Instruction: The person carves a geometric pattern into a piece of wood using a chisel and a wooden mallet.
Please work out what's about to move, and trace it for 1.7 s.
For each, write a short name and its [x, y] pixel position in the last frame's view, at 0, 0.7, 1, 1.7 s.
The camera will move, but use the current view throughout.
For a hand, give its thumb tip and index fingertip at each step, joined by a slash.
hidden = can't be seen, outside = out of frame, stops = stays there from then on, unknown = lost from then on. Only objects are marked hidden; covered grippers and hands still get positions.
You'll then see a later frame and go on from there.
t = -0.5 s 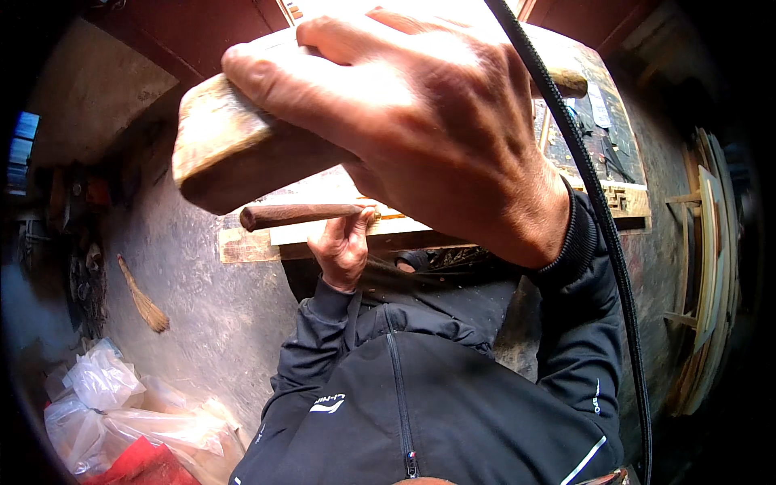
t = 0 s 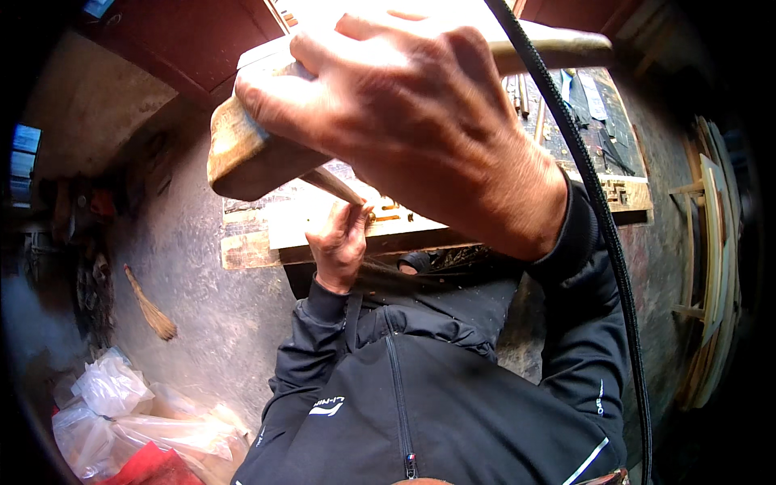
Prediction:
wooden mallet: [269, 139] [272, 120] [256, 116] [347, 120]
wooden-handled chisel: [337, 188] [314, 190] [336, 189] [317, 207]
right hand: [316, 113]/[270, 89] [322, 111]/[289, 91] [325, 107]/[296, 88] [407, 113]/[345, 70]

